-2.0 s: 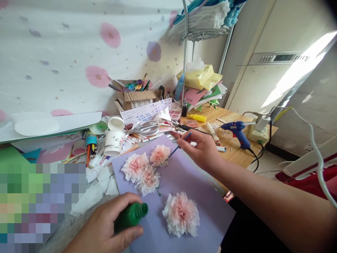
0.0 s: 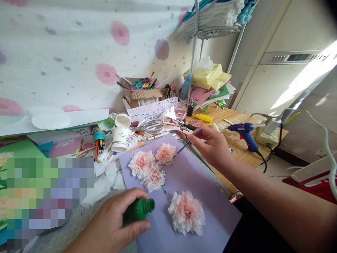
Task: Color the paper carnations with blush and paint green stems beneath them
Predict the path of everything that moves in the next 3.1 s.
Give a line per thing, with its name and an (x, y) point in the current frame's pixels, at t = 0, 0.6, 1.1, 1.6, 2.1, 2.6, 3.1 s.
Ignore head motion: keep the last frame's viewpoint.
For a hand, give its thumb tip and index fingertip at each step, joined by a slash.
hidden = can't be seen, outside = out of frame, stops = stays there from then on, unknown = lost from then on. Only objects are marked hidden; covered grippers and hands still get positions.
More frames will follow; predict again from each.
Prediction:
green paint bottle: (138, 209) (138, 210) (138, 212) (130, 201) (132, 200) (134, 203) (135, 205)
thin blue paintbrush: (187, 143) (187, 145) (189, 145) (186, 152) (177, 166) (180, 176) (186, 163)
left hand: (151, 222)/(148, 209) (152, 220)/(148, 208) (153, 222)/(148, 210) (143, 202)/(138, 193) (143, 204)/(140, 192) (146, 207)/(143, 194) (147, 209)/(143, 198)
right hand: (188, 138)/(191, 143) (186, 139)/(190, 144) (191, 138)/(194, 142) (196, 139)/(196, 144) (185, 161)/(184, 163) (184, 174)/(184, 177) (197, 147)/(199, 152)

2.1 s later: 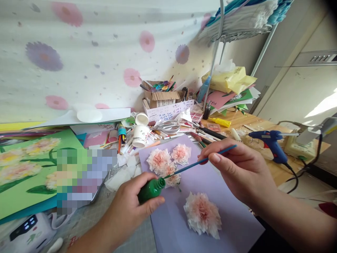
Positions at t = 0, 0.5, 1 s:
thin blue paintbrush: (200, 162) (203, 172) (207, 161)
right hand: (208, 158)/(208, 159) (206, 171)/(206, 173) (220, 146)/(220, 152)

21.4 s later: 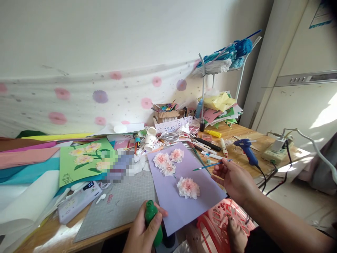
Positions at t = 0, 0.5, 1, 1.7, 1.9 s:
green paint bottle: (153, 220) (123, 196) (129, 187) (146, 152) (161, 174)
thin blue paintbrush: (211, 165) (205, 165) (202, 160) (199, 145) (195, 141)
purple sheet with paper carnations: (183, 181) (160, 194) (160, 181) (169, 165) (169, 165)
left hand: (159, 210)/(162, 216) (132, 200)/(129, 198) (134, 189)/(132, 187) (155, 154)/(151, 156) (168, 176)/(165, 179)
right hand: (220, 160)/(221, 163) (213, 157)/(215, 160) (212, 152)/(212, 155) (207, 139)/(207, 142) (201, 134)/(203, 137)

